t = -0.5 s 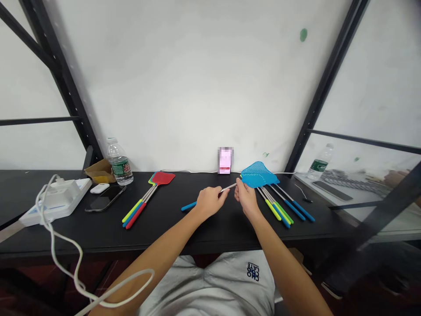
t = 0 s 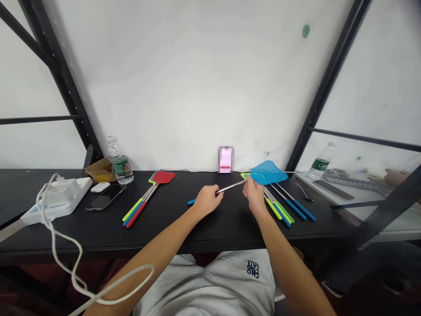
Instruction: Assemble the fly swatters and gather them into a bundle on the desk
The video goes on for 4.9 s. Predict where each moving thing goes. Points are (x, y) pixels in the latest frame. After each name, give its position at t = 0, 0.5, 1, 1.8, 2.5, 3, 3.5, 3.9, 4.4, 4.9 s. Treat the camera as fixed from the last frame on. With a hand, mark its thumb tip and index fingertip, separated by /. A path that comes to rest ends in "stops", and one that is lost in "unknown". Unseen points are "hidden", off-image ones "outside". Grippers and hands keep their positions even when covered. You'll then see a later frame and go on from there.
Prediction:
blue fly swatter: (239, 183) (245, 180) (258, 183) (258, 187) (259, 186) (258, 187) (258, 187) (258, 187) (255, 179) (188, 162)
left hand: (222, 192)/(219, 197) (228, 191)/(221, 198) (236, 198)/(229, 202) (237, 206)/(226, 207) (237, 207)/(225, 207) (236, 207)/(225, 206) (236, 207)/(226, 206) (236, 206)/(226, 206) (234, 197)/(228, 202) (186, 177)/(183, 183)
right hand: (247, 174)/(251, 186) (265, 169)/(263, 176) (316, 168)/(317, 162) (308, 177)/(327, 161) (301, 178)/(326, 162) (300, 178)/(324, 165) (297, 179)/(320, 165) (298, 177)/(320, 162) (292, 167)/(312, 154) (280, 167)/(278, 169)

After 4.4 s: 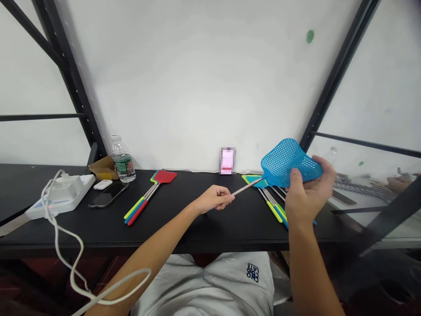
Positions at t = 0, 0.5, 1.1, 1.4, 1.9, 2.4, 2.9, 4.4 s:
blue fly swatter: (257, 181) (190, 163) (229, 188) (229, 189) (221, 193) (223, 192) (219, 194) (208, 193)
left hand: (235, 198)/(229, 203) (188, 177)/(185, 183) (216, 201)/(215, 207) (212, 201)/(211, 208) (213, 200)/(212, 207) (203, 190)/(201, 191) (200, 210)/(197, 211) (196, 211)/(187, 212)
right hand: (293, 170)/(314, 158) (282, 170)/(280, 172) (238, 176)/(232, 182) (241, 176)/(236, 184) (223, 183)/(220, 192) (226, 182)/(225, 190) (223, 184)/(221, 192) (215, 190)/(213, 202)

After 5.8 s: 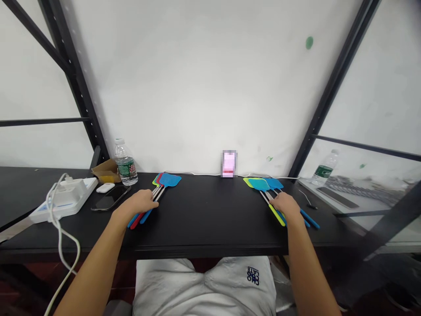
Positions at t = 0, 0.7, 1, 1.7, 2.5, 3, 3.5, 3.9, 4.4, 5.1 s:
blue mesh fly swatter head: (259, 183) (259, 183) (259, 183) (267, 179) (261, 150) (275, 152) (273, 153) (268, 156) (268, 159) (261, 168)
metal swatter handle with blue grip: hidden hidden hidden (280, 200) (260, 208) (251, 206) (250, 206) (246, 207) (243, 209) (225, 212)
left hand: (155, 205)/(149, 206) (157, 204)/(150, 201) (162, 198)/(147, 194) (159, 196)/(149, 196) (163, 198)/(150, 196) (160, 196)/(149, 196) (159, 198)/(148, 197) (161, 197)/(149, 197) (163, 197)/(150, 194) (227, 224)/(225, 222)
right hand: (271, 202)/(275, 203) (271, 202)/(273, 200) (271, 202)/(274, 200) (274, 198)/(275, 200) (257, 186)/(262, 192) (258, 183)/(259, 191) (255, 183)/(258, 192) (252, 185)/(253, 192) (251, 183)/(248, 190) (240, 190)/(238, 192)

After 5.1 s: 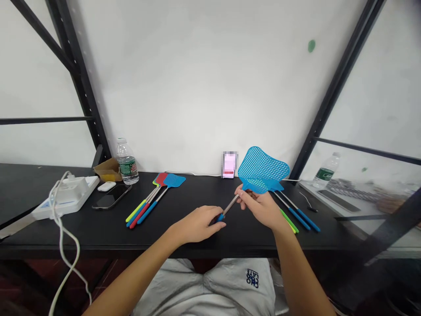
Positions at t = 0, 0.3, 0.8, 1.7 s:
blue mesh fly swatter head: (261, 169) (266, 174) (283, 176) (249, 179)
metal swatter handle with blue grip: (224, 213) (222, 212) (218, 208) (212, 208)
left hand: (226, 225)/(224, 223) (223, 217)/(219, 223) (224, 211)/(218, 220) (220, 208)/(214, 216)
right hand: (239, 191)/(238, 193) (229, 198)/(229, 205) (239, 189)/(232, 202) (234, 184)/(228, 194)

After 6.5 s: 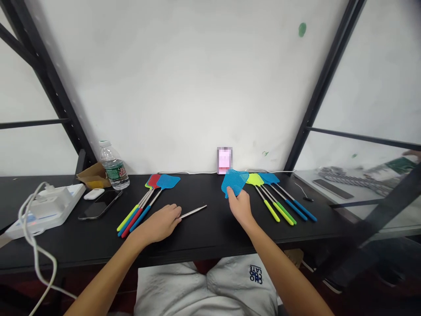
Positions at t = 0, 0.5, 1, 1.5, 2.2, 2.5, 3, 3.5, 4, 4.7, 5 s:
metal swatter handle with blue grip: (182, 217) (197, 211) (198, 213) stops
left hand: (182, 218)/(177, 223) (198, 214)/(197, 221) (199, 215)/(195, 225) (200, 217)/(196, 226) stops
right hand: (229, 188)/(230, 199) (228, 185)/(228, 192) (227, 185)/(228, 194) (226, 186)/(226, 194) (223, 188)/(225, 196) (222, 188)/(225, 197) (214, 193)/(219, 206) (222, 188)/(227, 202) (213, 195)/(218, 208) (218, 191)/(223, 202) (217, 193)/(223, 203)

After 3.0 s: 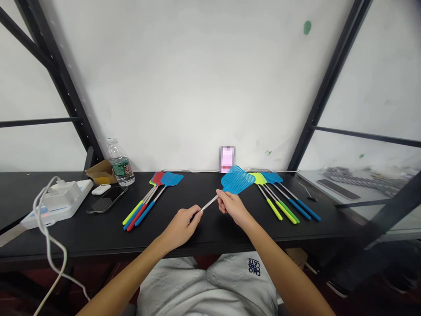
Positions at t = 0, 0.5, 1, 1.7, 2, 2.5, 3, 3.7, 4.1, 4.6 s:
blue mesh fly swatter head: (237, 180) (244, 177) (236, 181) (237, 182) (237, 182) (238, 182) (249, 177) stops
right hand: (217, 189)/(222, 202) (224, 185)/(229, 198) (215, 192)/(220, 204) (220, 187)/(225, 198) (219, 190)/(225, 199) (220, 190)/(228, 198) (230, 185)/(240, 191) (235, 179)/(240, 190) (234, 180)/(241, 190) (231, 181)/(237, 191)

